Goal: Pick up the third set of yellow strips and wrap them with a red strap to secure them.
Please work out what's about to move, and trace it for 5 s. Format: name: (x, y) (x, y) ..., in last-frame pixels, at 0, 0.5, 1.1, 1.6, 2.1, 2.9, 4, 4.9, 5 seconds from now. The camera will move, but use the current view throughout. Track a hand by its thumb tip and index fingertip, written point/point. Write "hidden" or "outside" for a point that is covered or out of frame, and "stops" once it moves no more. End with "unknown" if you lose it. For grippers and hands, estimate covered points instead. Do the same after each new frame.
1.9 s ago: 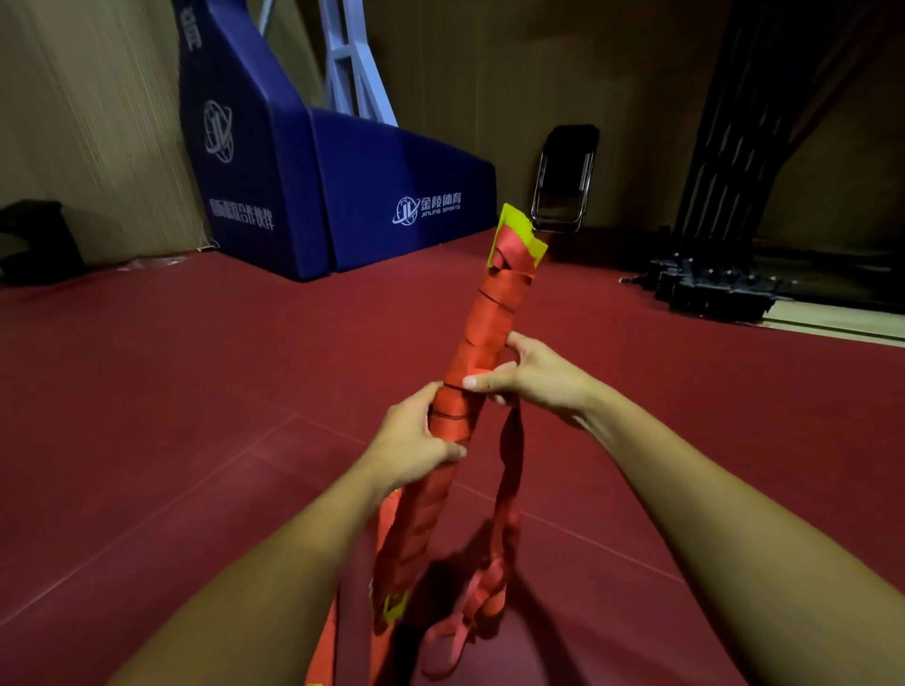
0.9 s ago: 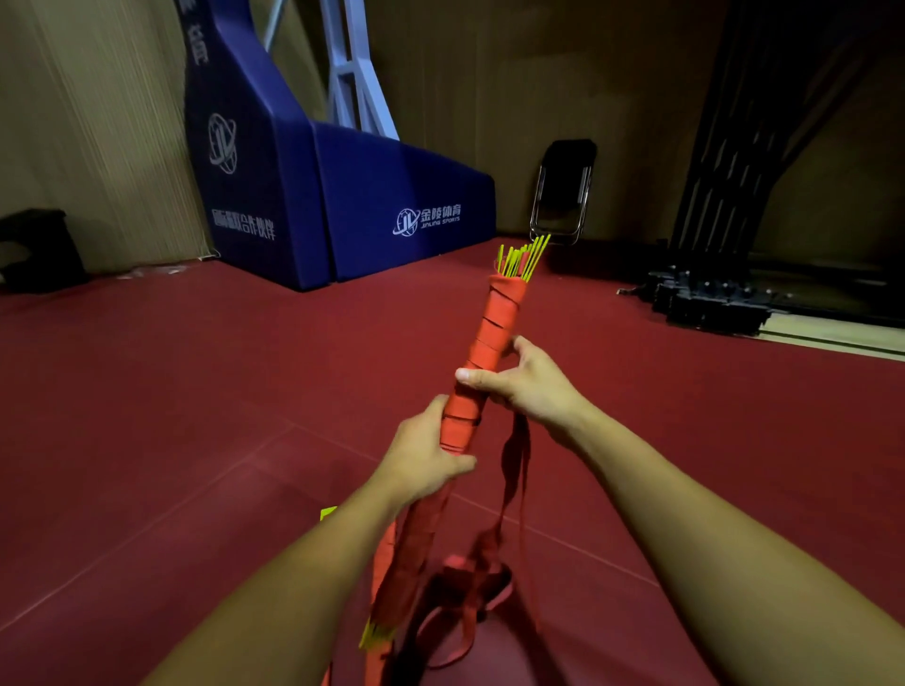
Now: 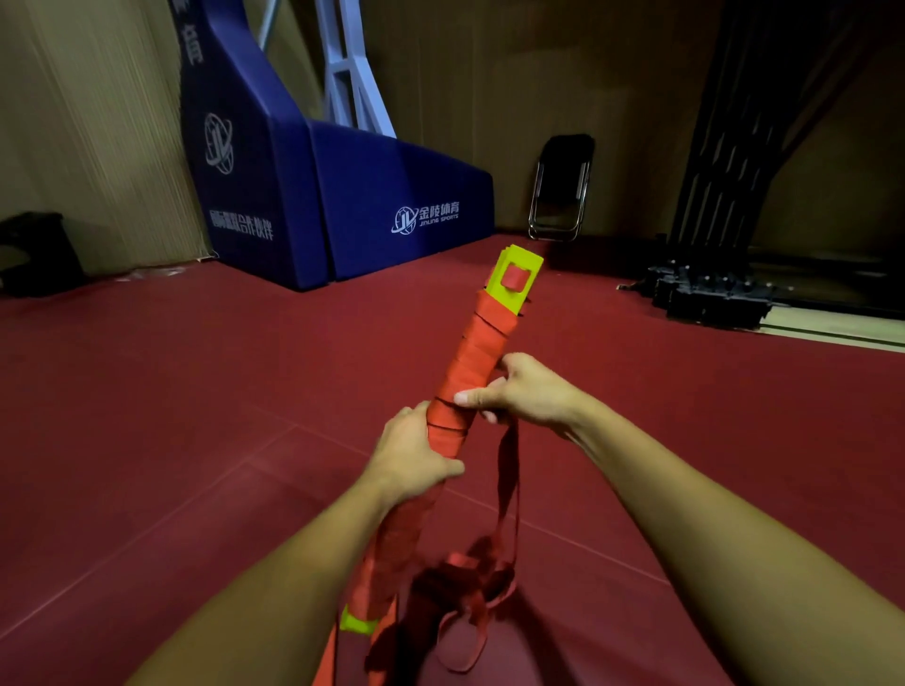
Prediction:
thick bundle of yellow strips with red strap: (444, 434) (455, 426) (435, 424) (450, 446) (446, 452) (454, 464) (453, 429) (441, 447) (443, 441)
left hand: (463, 464)/(447, 419) (475, 454)/(454, 399) (444, 449)/(444, 411) (467, 463)/(440, 421) (468, 482)/(439, 427) (490, 455)/(444, 372) (471, 445)/(448, 409) (452, 454)/(458, 404) (476, 447)/(451, 393)
right hand: (456, 398)/(476, 405) (452, 361)/(478, 375) (463, 378)/(479, 376) (449, 370)/(492, 378) (446, 382)/(487, 383) (451, 387)/(483, 400) (452, 369)/(472, 349) (456, 378)/(468, 359) (448, 366)/(463, 347)

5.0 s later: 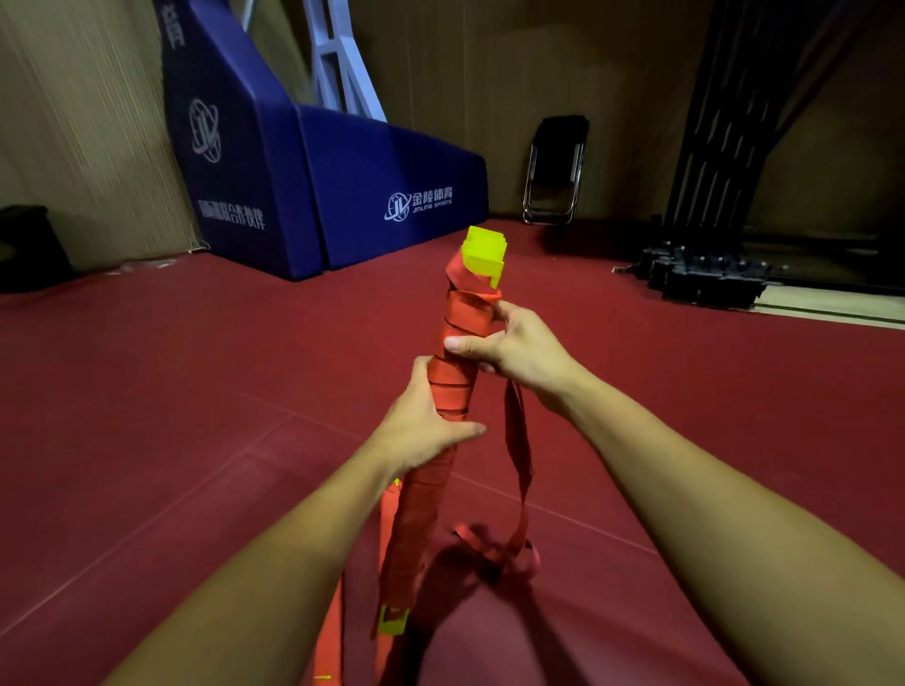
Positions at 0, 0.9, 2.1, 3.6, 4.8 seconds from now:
left hand: (477, 426)/(450, 374) (468, 428)/(455, 356) (487, 427)/(449, 354) (451, 428)/(452, 385) (469, 434)/(448, 390)
right hand: (447, 346)/(461, 327) (448, 339)/(470, 344) (475, 318)/(488, 345) (473, 344)/(475, 319) (461, 355)/(454, 316)

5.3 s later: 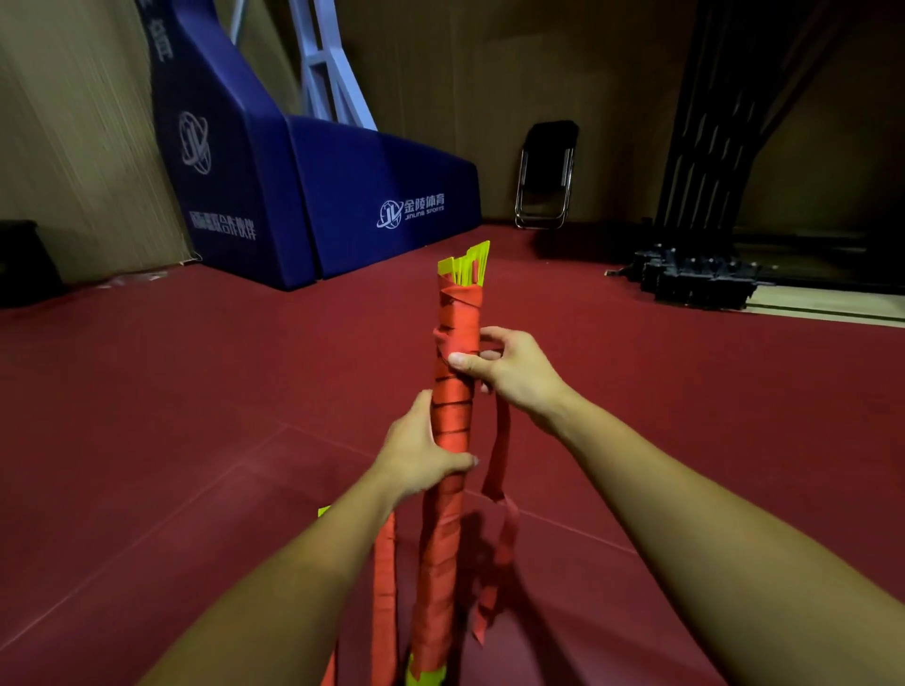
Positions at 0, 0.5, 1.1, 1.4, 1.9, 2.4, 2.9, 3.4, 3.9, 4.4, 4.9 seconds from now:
thick bundle of yellow strips with red strap: (448, 455) (445, 445) (447, 438) (444, 431) (429, 432) (436, 436) (434, 438) (436, 423) (439, 406) (456, 422) (448, 421)
left hand: (478, 462)/(453, 404) (464, 440)/(466, 414) (480, 458)/(429, 403) (468, 447)/(452, 413) (453, 452)/(432, 409) (442, 463)/(443, 414) (465, 458)/(423, 407) (460, 460)/(427, 404) (441, 464)/(439, 412) (483, 471)/(447, 424) (449, 455)/(463, 413)
right hand: (450, 358)/(458, 342) (474, 350)/(472, 335) (454, 343)/(486, 364) (458, 357)/(469, 370) (455, 364)/(467, 349) (457, 367)/(467, 363) (447, 355)/(466, 380) (459, 342)/(465, 365) (454, 344)/(471, 371) (460, 351)/(485, 382) (457, 367)/(462, 379)

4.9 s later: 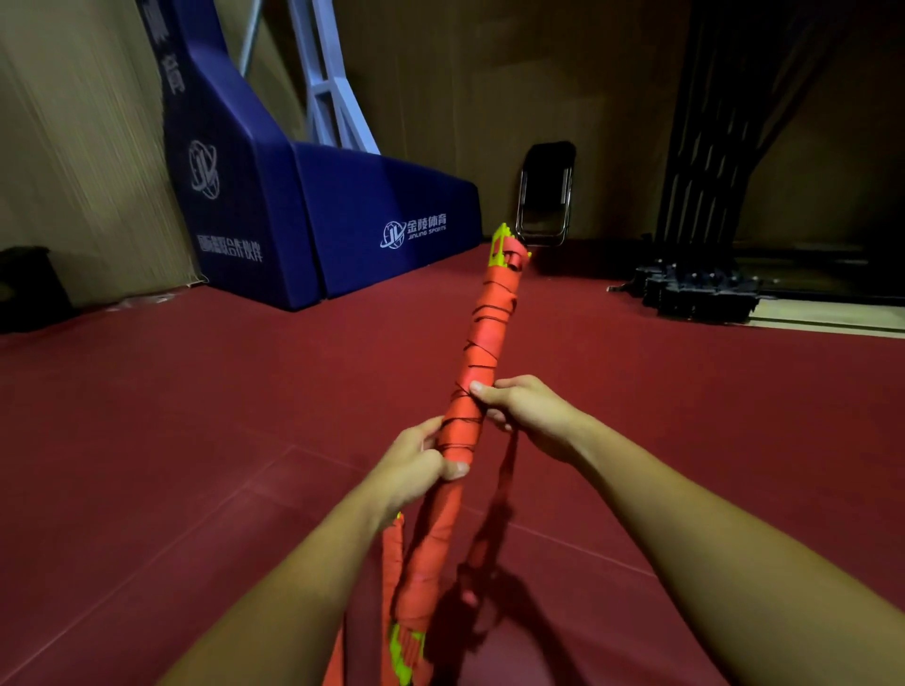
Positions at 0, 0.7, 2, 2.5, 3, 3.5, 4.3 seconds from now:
left hand: (460, 475)/(472, 433) (466, 471)/(465, 439) (481, 476)/(459, 450) (466, 467)/(458, 436) (478, 476)/(444, 448) (489, 485)/(444, 457) (474, 480)/(464, 447)
right hand: (466, 387)/(471, 399) (471, 381)/(485, 399) (456, 405)/(460, 424) (455, 419)/(458, 426) (445, 409)/(473, 431) (447, 416)/(466, 431) (454, 408)/(481, 430)

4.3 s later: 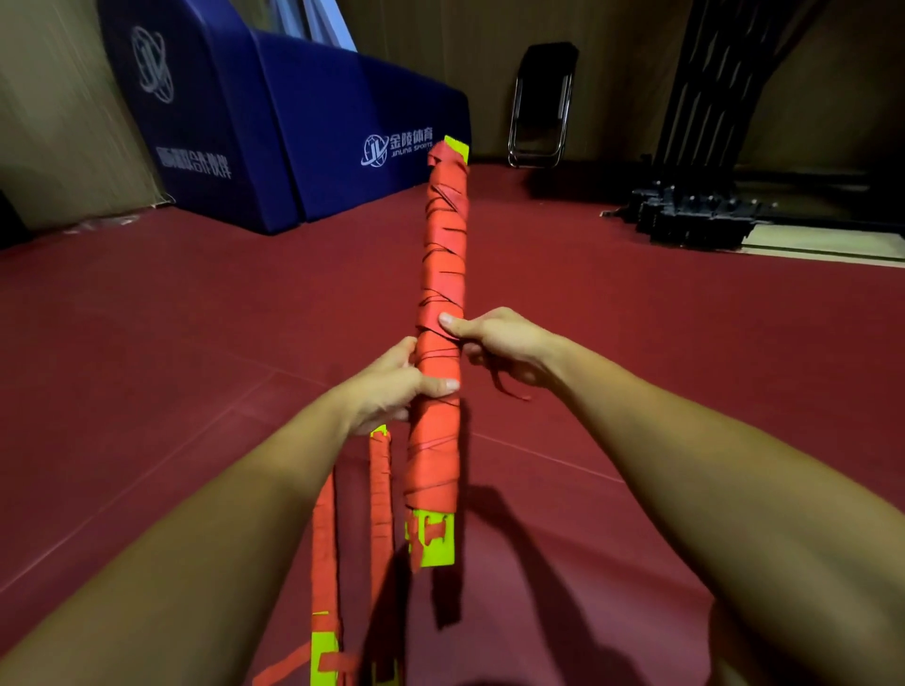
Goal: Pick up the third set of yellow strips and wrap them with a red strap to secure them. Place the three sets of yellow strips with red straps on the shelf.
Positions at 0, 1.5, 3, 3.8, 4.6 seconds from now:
thick bundle of yellow strips with red strap: (440, 351) (452, 362) (387, 550) (351, 564) (378, 530)
slim bundle of yellow strips with red strap: (382, 549) (382, 549) (382, 549) (349, 470) (356, 444)
left hand: (456, 391)/(447, 360) (471, 380)/(451, 353) (379, 547)/(375, 543) (364, 554)/(338, 559) (390, 520)/(367, 519)
right hand: (435, 319)/(464, 341) (460, 323)/(459, 341) (382, 540)/(398, 536) (367, 550)/(382, 540) (389, 507)/(392, 507)

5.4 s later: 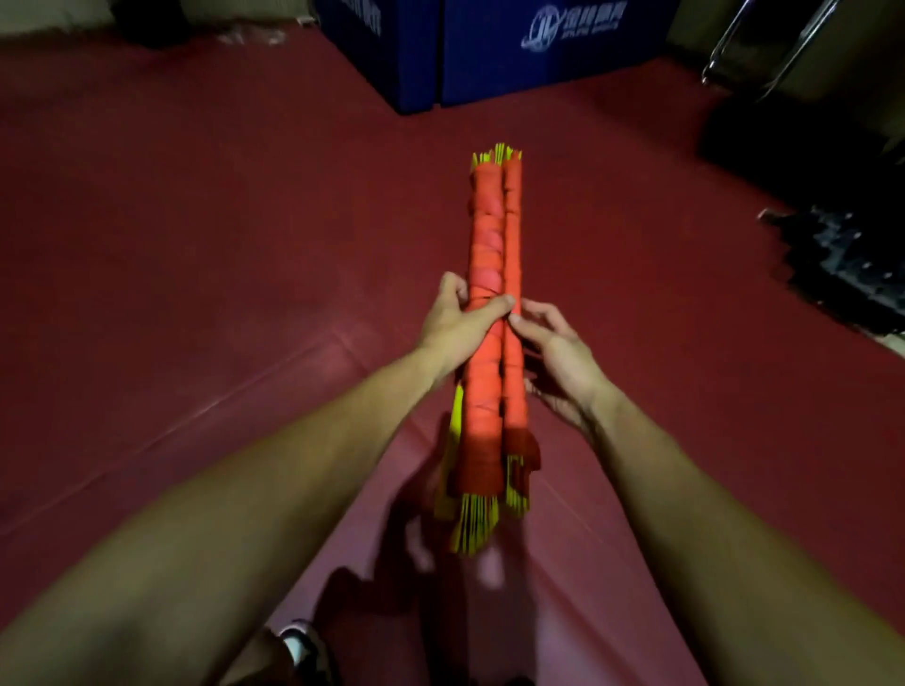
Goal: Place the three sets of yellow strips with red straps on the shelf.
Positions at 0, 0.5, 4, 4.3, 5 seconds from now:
flat bundle of yellow strips with red strap: (452, 424) outside hidden hidden hidden

